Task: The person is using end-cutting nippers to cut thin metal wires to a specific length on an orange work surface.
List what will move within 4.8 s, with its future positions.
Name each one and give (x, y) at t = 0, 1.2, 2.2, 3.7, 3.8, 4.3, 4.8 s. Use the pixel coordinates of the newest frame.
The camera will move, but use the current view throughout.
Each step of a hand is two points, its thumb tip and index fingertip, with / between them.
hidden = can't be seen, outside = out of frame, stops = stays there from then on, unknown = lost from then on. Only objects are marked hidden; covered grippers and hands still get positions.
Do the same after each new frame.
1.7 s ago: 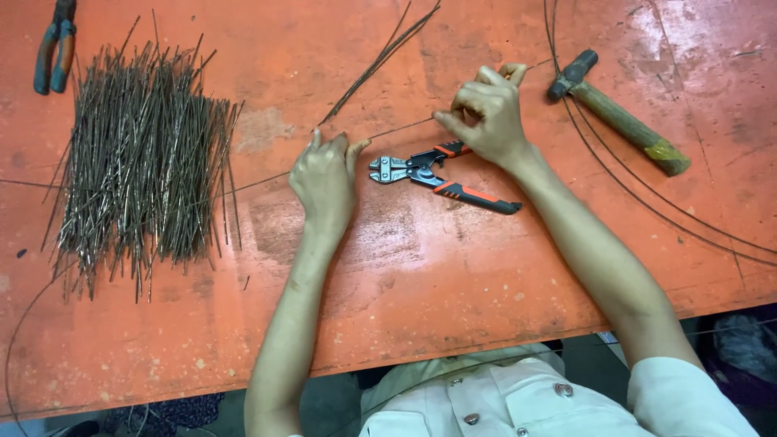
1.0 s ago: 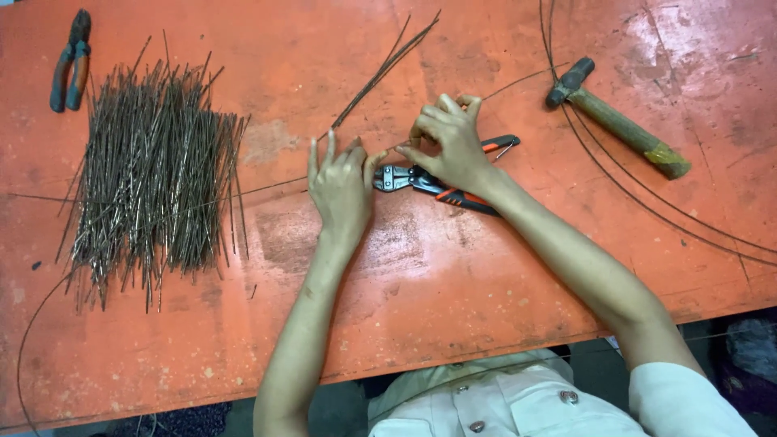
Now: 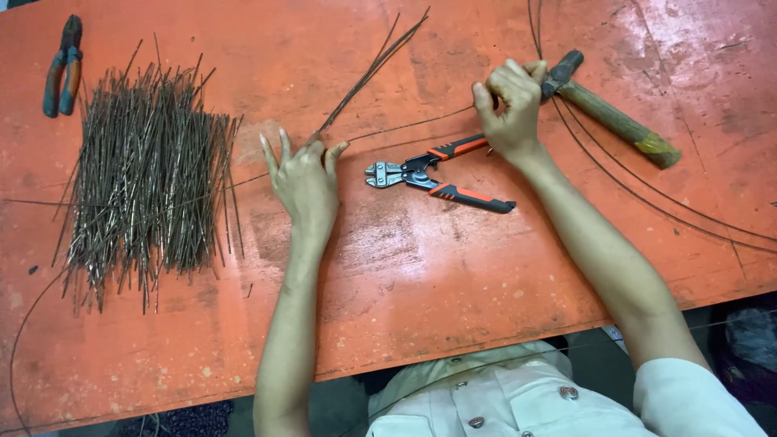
long thin metal wire: (270, 174) (275, 176) (291, 178) stops
left hand: (347, 142)/(330, 153) (349, 141)/(331, 147) (367, 151)/(357, 163) stops
right hand: (480, 81)/(492, 106) (462, 80)/(472, 91) (396, 134)/(418, 86) (395, 139)/(415, 103) (395, 140)/(416, 97) (392, 142)/(412, 71) (392, 142)/(417, 54)

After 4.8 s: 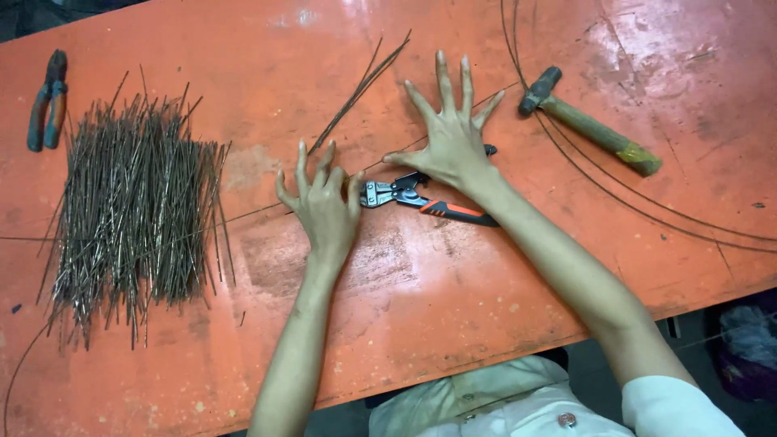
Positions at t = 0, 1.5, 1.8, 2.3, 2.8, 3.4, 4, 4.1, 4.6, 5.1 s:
long thin metal wire: (283, 203) (265, 196) (271, 200) (265, 198) (273, 201) (279, 205) stops
left hand: (361, 171)/(350, 187) (340, 163)/(330, 172) (343, 166)/(335, 178) (342, 165)/(329, 179) (348, 163)/(337, 176) (349, 166)/(336, 175) (350, 168)/(337, 175) (351, 168)/(336, 174) (352, 172)/(338, 178) (351, 172)/(333, 170)
right hand: (382, 164)/(403, 77) (480, 101)/(492, 121) (468, 92)/(486, 105) (443, 126)/(485, 111) (440, 118)/(476, 101) (419, 136)/(419, 101) (388, 157)/(415, 86) stops

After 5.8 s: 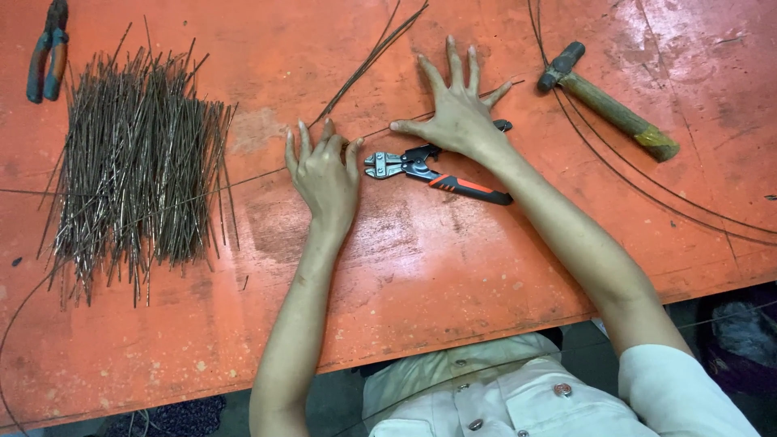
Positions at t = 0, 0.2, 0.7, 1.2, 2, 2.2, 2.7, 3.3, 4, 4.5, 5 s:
orange and black wire cutters: (429, 166) (429, 166) (429, 166) (429, 166) (429, 166) (429, 166) (430, 164) (431, 161) (429, 156) (432, 158) (416, 151)
long thin metal wire: (287, 168) (286, 167) (287, 165) (285, 165) (284, 164) (282, 161) (283, 162) (285, 163) (293, 150) (295, 154) (281, 158)
left hand: (358, 138)/(343, 139) (360, 137)/(347, 144) (361, 138)/(345, 147) (362, 137)/(345, 148) (362, 134)/(342, 145) (362, 132)/(341, 143) (361, 134)/(341, 144) (363, 135)/(341, 143) (372, 109)/(355, 125) (375, 113)/(357, 128) (354, 122)/(336, 131)
right hand: (390, 129)/(420, 54) (389, 130)/(420, 52) (388, 131)/(419, 50) (389, 132)/(419, 50) (465, 216)/(469, 127) (472, 212)/(468, 125) (472, 211)/(464, 134) (472, 189)/(463, 133) (443, 194)/(439, 195) (446, 197)/(446, 200) (434, 184)/(441, 188)

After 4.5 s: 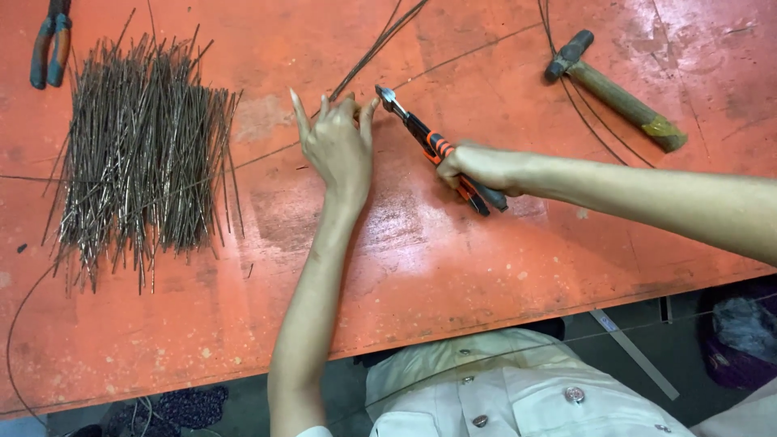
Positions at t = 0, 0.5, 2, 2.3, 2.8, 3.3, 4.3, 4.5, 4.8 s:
orange and black wire cutters: (437, 146) (421, 139) (474, 138) stops
long thin metal wire: (299, 142) (284, 147) (357, 151) (362, 145) (341, 107) (309, 150) (286, 153) (296, 160) (296, 159)
left hand: (379, 101)/(361, 116) (357, 111)/(340, 120) (448, 133)/(428, 131) (455, 142)/(425, 116) (357, 122)/(326, 114) (390, 132)/(373, 136) (374, 130)/(352, 134) (375, 124)/(358, 142) (368, 127)/(357, 134)
right hand: (450, 187)/(450, 190) (438, 174)/(444, 179) (452, 136)/(442, 130) (461, 138)/(447, 135) (512, 103)/(497, 100) (432, 117)/(441, 111) (438, 111)/(470, 103) (430, 89)/(459, 73) (429, 100)/(439, 68)

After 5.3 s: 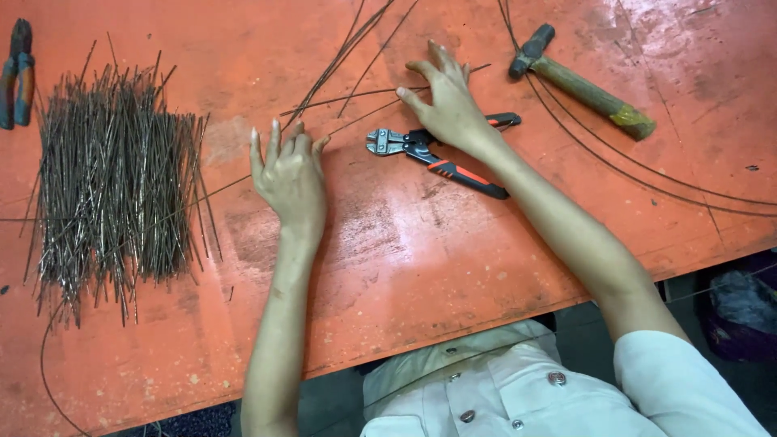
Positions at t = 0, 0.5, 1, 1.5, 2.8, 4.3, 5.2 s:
left hand: (326, 135)/(309, 141) (324, 131)/(312, 145) (333, 135)/(317, 148) (329, 141)/(313, 146) (336, 138)/(324, 149) (329, 140)/(313, 145) (309, 139)/(299, 141)
right hand: (400, 88)/(407, 65) (429, 78)/(421, 66) (421, 78)/(440, 69) (425, 76)/(434, 64) (406, 90)/(418, 65) (377, 122)/(422, 110) (386, 90)/(419, 54)

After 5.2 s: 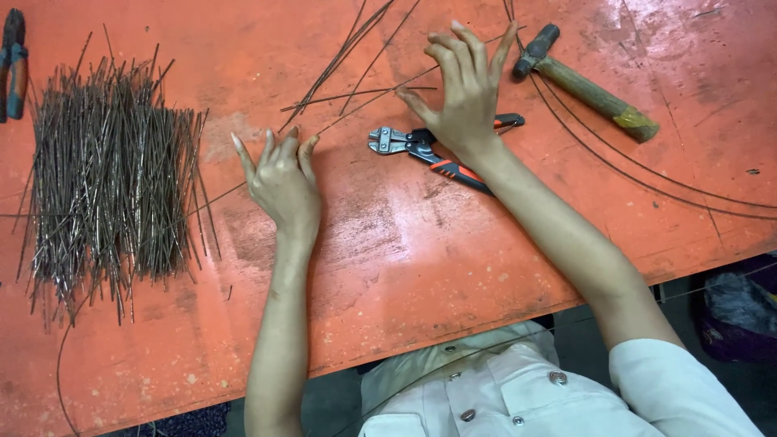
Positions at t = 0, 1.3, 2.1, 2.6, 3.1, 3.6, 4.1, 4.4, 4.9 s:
left hand: (311, 137)/(301, 138) (327, 138)/(313, 137) (327, 138)/(314, 132) (310, 136)/(299, 132) (318, 137)/(305, 141) (319, 136)/(306, 138) (324, 139)/(316, 140) (336, 141)/(321, 138) (339, 143)/(327, 139)
right hand: (391, 89)/(425, 51) (351, 122)/(383, 55) (375, 111)/(397, 51) (467, 45)/(470, 75) (458, 44)/(473, 73) (378, 91)/(405, 50) (363, 122)/(386, 52) (364, 126)/(393, 33) (365, 129)/(393, 37)

